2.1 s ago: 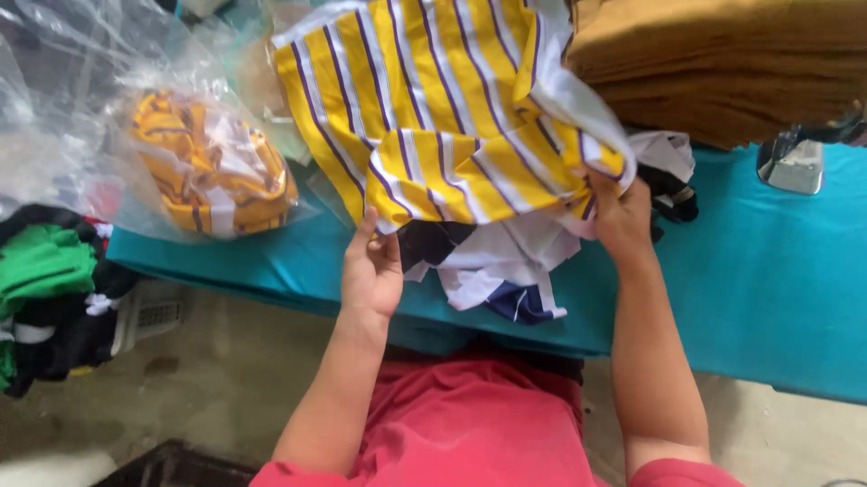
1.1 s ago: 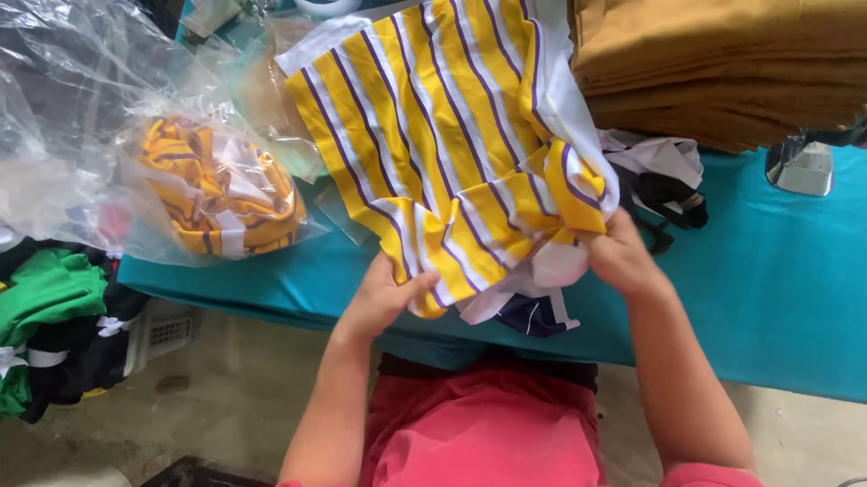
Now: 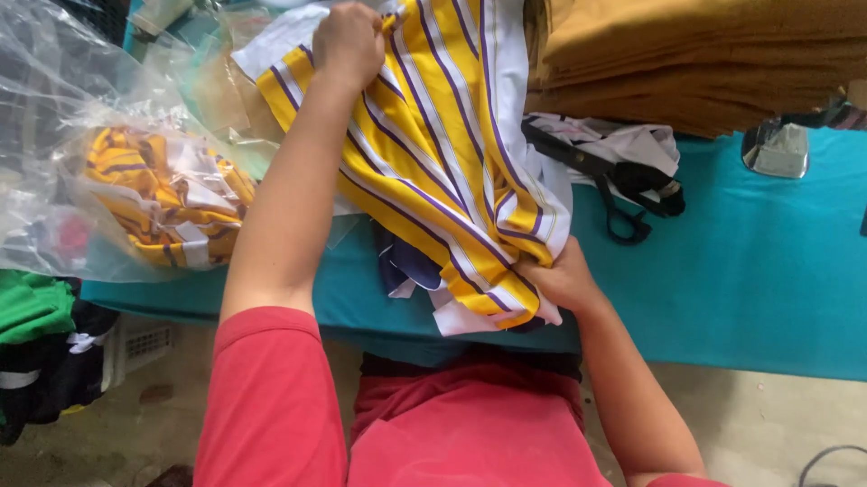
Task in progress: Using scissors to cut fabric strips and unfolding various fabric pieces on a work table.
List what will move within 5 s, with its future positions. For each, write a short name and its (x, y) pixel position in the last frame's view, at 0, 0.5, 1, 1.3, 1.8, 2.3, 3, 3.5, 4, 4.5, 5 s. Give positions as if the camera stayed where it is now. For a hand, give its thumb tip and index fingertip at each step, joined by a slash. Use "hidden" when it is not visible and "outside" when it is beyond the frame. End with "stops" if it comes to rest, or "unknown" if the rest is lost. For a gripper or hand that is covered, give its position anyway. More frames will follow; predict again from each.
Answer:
yellow fabric with white and purple stripes: (427, 156) (441, 156) (453, 136) (451, 138) (475, 97) (475, 140) (445, 139) (372, 21) (462, 77) (443, 95) (449, 96)
large black scissors: (603, 170) (603, 170) (603, 170) (603, 170) (603, 170) (603, 170) (603, 170) (603, 170) (603, 170) (615, 176) (619, 176)
left hand: (380, 33)/(381, 31) (394, 68)/(376, 55) unknown
right hand: (513, 260)/(513, 226) (516, 258)/(519, 222) (501, 215)/(507, 185) (500, 213)/(508, 176) (551, 133)/(562, 85) (595, 170)/(608, 141) (530, 194)/(529, 167) unknown

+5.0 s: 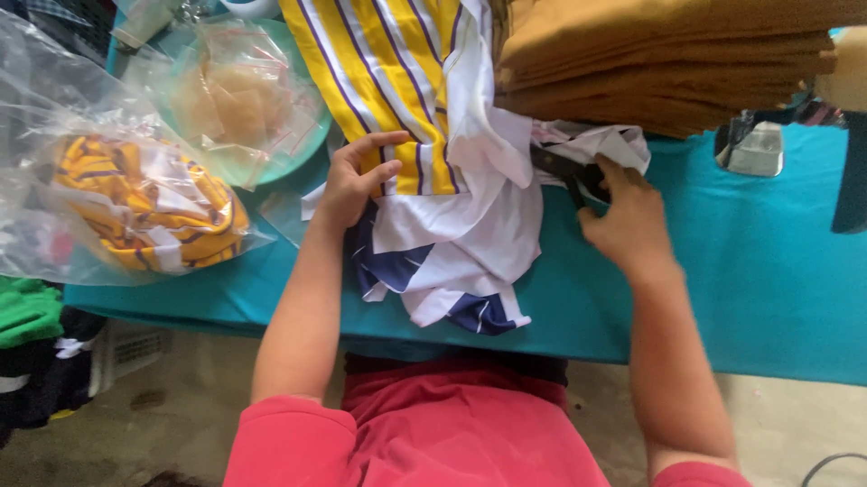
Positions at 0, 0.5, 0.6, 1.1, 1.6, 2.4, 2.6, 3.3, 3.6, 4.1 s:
yellow fabric with white and purple stripes: (404, 95) (398, 88) (395, 88) (396, 92) (390, 96) (384, 90) (386, 90) (393, 85) stops
large black scissors: (574, 170) (570, 185) (581, 205) (598, 267) (625, 257) (492, 177) (461, 157) (467, 122) (494, 99) (503, 96)
left hand: (401, 160)/(403, 130) (399, 159)/(404, 137) (399, 158)/(405, 137) (400, 160)/(405, 138) (398, 162)/(402, 138) (401, 161)/(403, 129) (401, 160)/(402, 128) (402, 166)/(402, 128) (402, 167)/(403, 129) (396, 159)/(389, 114)
right hand: (594, 206)/(597, 157) (590, 228)/(587, 177) (603, 236)/(594, 195) (610, 301)/(613, 262) (615, 364)/(632, 269) (504, 227)/(505, 176) (484, 224)/(474, 168) (506, 172)/(504, 130) (507, 157)/(534, 113) (505, 157)/(541, 113)

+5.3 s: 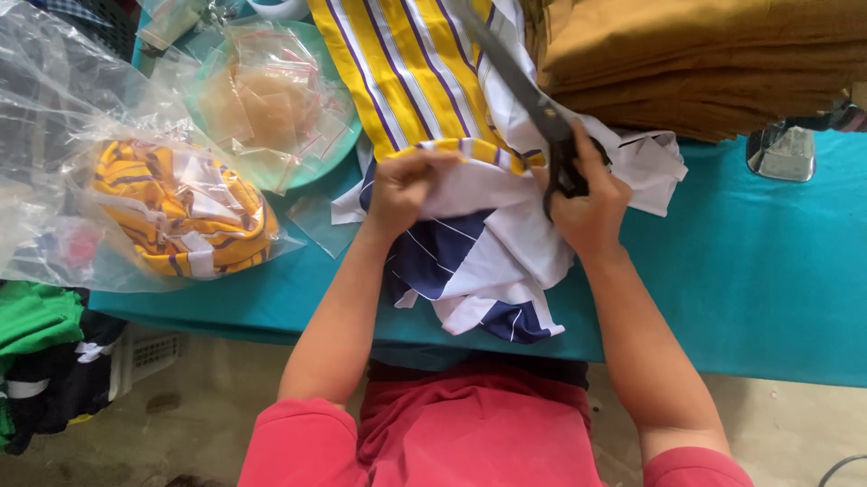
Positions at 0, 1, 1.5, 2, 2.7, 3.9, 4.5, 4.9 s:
yellow fabric with white and purple stripes: (436, 89) (434, 78) (431, 101) (441, 117) (444, 99) (445, 112) (447, 105) (450, 100)
large black scissors: (547, 115) (545, 131) (549, 168) (634, 104) (611, 120) (706, 107) (628, 131) (627, 122)
left hand: (429, 177)/(456, 155) (379, 134)/(366, 100) (426, 191)/(421, 155) (449, 225)/(456, 190) (454, 179)/(452, 131) (445, 235)/(439, 175) (457, 206)/(476, 186) (435, 188)/(458, 172)
right hand: (537, 165)/(577, 123) (560, 171)/(571, 131) (527, 225)/(537, 196) (533, 159)/(588, 135) (565, 169)/(605, 147) (585, 143)/(642, 137) (572, 185)/(608, 162) (557, 184)/(577, 164)

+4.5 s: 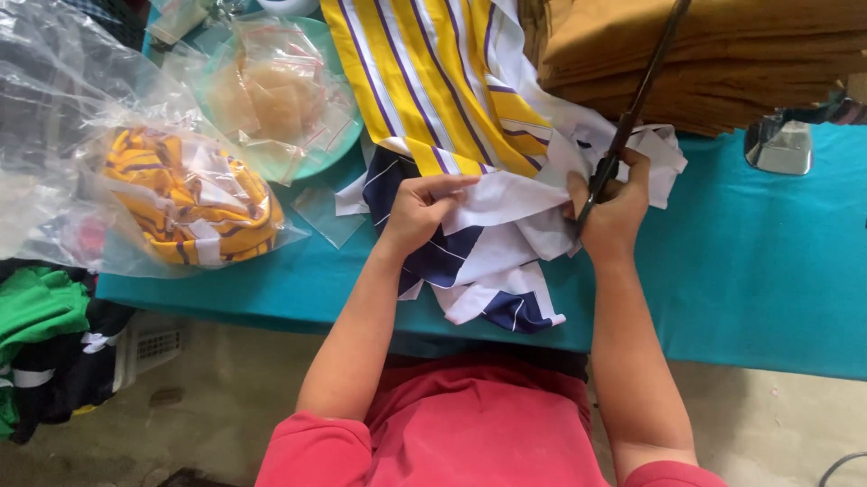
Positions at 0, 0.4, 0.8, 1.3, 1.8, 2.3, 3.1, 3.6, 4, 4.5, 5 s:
large black scissors: (627, 122) (626, 113) (627, 118) (626, 124) (651, 121) (591, 152) (590, 148) (599, 111) (621, 125) (610, 145) (573, 136)
left hand: (460, 197)/(478, 177) (438, 179)/(461, 164) (460, 189)/(465, 159) (447, 184)/(467, 172) (466, 192)/(470, 158) (466, 207)/(447, 149) (466, 214)/(469, 168) (483, 224)/(463, 155) (446, 215)/(459, 163) (460, 211)/(458, 172) (467, 229)/(461, 181)
right hand: (572, 176)/(607, 154) (557, 174)/(577, 155) (568, 173)/(587, 159) (571, 175)/(591, 162) (587, 168)/(615, 153) (544, 218)/(556, 200) (538, 203)/(575, 188) (525, 159)/(550, 157) (558, 166)/(596, 158) (552, 201)/(588, 179) (510, 182)/(536, 174)

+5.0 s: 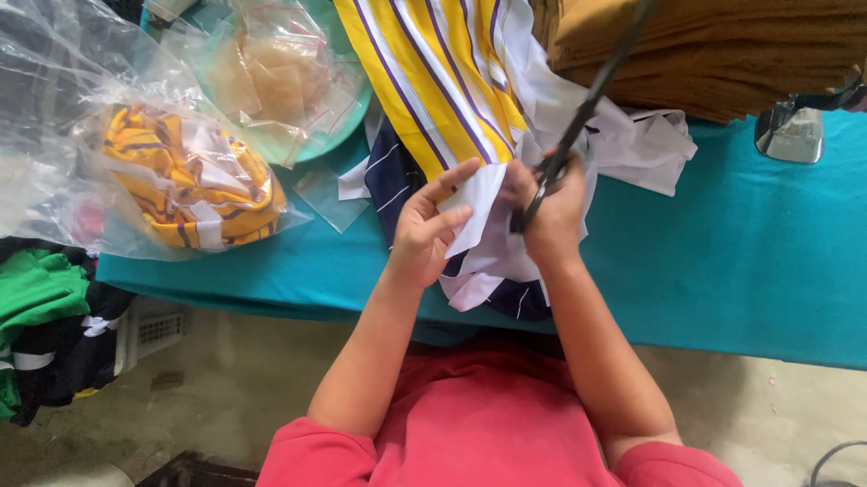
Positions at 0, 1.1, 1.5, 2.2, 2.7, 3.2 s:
yellow fabric with white and purple stripes: (454, 89) (454, 98) (461, 108) (453, 105) stops
large black scissors: (583, 115) (553, 310) (529, 334) (509, 321) (508, 312) (508, 313)
left hand: (473, 209)/(467, 160) (455, 198)/(460, 171) (466, 206)/(458, 164) (458, 203)/(444, 152) (460, 196)/(464, 171) (466, 210)/(456, 169)
right hand: (517, 162)/(543, 155) (578, 389)/(544, 326) (577, 417)/(532, 352) (545, 396)/(505, 340) stops

